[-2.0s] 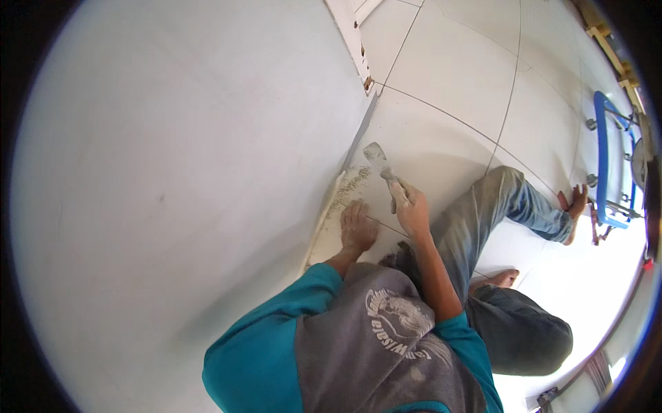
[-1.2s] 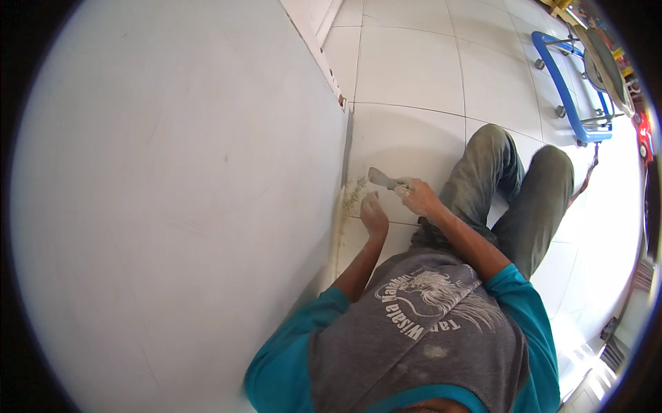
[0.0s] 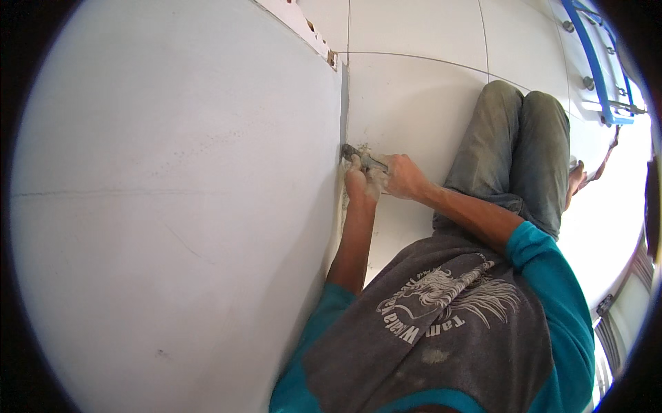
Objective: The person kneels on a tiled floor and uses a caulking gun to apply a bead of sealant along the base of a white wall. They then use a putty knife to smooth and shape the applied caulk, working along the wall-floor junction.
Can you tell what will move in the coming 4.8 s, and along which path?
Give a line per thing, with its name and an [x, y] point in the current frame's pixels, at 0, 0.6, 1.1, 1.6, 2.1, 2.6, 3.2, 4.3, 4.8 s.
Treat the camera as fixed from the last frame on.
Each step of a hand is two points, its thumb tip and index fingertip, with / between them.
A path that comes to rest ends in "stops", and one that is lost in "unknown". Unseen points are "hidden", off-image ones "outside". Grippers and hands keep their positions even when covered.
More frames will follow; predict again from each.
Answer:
metal putty knife with dark handle: [365, 160] [359, 145] [364, 137] [359, 141] [352, 137] [359, 131] stops
left hand: [349, 156]/[363, 148] [347, 141]/[360, 135] [352, 132]/[362, 128] [345, 136]/[356, 129] [363, 145]/[370, 139] [365, 141]/[371, 134] [353, 134]/[360, 126] stops
right hand: [374, 176]/[367, 157] [368, 156]/[367, 147] [369, 149]/[367, 131] [366, 156]/[362, 146] [355, 151]/[362, 147] [363, 142]/[365, 132] [367, 140]/[364, 132] stops

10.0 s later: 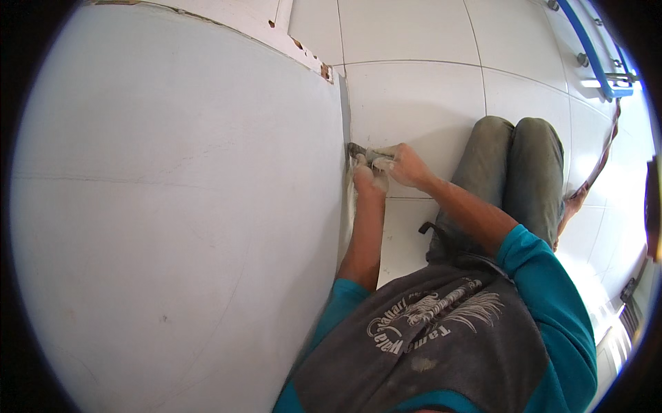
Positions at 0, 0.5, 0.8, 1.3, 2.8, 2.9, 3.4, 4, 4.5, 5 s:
metal putty knife with dark handle: [370, 155] [371, 151] [371, 149] [372, 149] [372, 157] [372, 158] [370, 166] [367, 169] stops
left hand: [355, 155]/[368, 146] [358, 150]/[369, 143] [359, 148]/[370, 142] [357, 148]/[368, 142] [356, 157]/[367, 151] [356, 158]/[368, 151] [358, 162]/[370, 155] [355, 167]/[367, 158] stops
right hand: [377, 160]/[370, 153] [382, 157]/[376, 150] [382, 159]/[379, 152] [380, 158]/[378, 152] [379, 168]/[375, 158] [378, 168]/[375, 159] [379, 175]/[375, 166] [375, 180]/[373, 173] [377, 181]/[372, 174] [380, 184]/[375, 176]

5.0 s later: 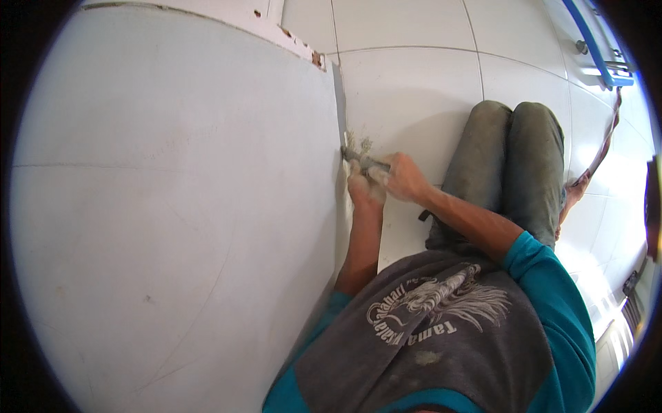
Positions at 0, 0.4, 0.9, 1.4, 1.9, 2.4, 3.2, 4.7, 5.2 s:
metal putty knife with dark handle: [365, 161] [364, 163] [364, 181] [363, 178] [366, 178] [363, 175] [364, 172] stops
left hand: [350, 159]/[362, 148] [351, 161]/[365, 150] [350, 174]/[360, 169] [348, 171]/[360, 165] [347, 171]/[360, 166] [347, 169]/[358, 161] [348, 167]/[359, 158] stops
right hand: [376, 172]/[372, 164] [373, 174]/[370, 165] [372, 195]/[371, 185] [372, 194]/[365, 178] [376, 192]/[368, 174] [375, 194]/[365, 174] [373, 189]/[378, 182] [376, 187]/[377, 180] [378, 184]/[374, 175]

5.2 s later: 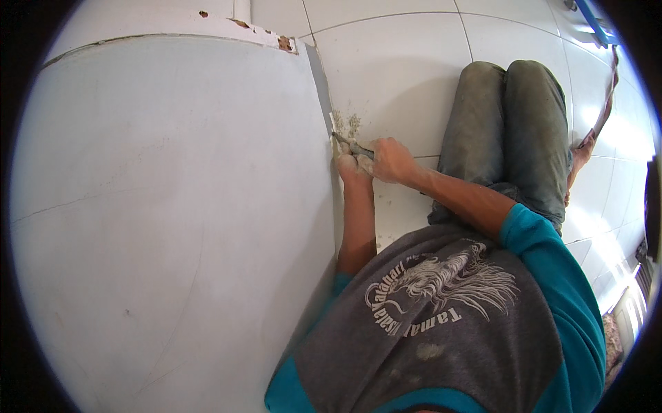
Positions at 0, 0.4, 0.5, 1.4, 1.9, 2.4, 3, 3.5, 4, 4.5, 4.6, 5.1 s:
right hand: [368, 161]/[364, 151] [364, 161]/[373, 156] [366, 160]/[375, 156] [370, 161]/[366, 150] [365, 160]/[367, 152] [364, 159]/[368, 150] [367, 159]/[372, 151] [365, 159]/[377, 155] [363, 158]/[365, 149] stops

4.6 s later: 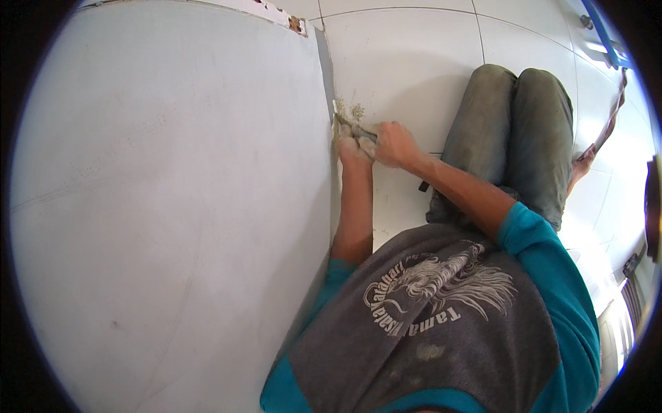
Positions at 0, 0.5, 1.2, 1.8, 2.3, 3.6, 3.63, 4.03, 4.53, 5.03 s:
right hand: [363, 143]/[368, 137] [362, 141]/[370, 140] [365, 142]/[367, 138] [363, 139]/[364, 133] [364, 138]/[372, 136] [362, 137]/[362, 129] stops

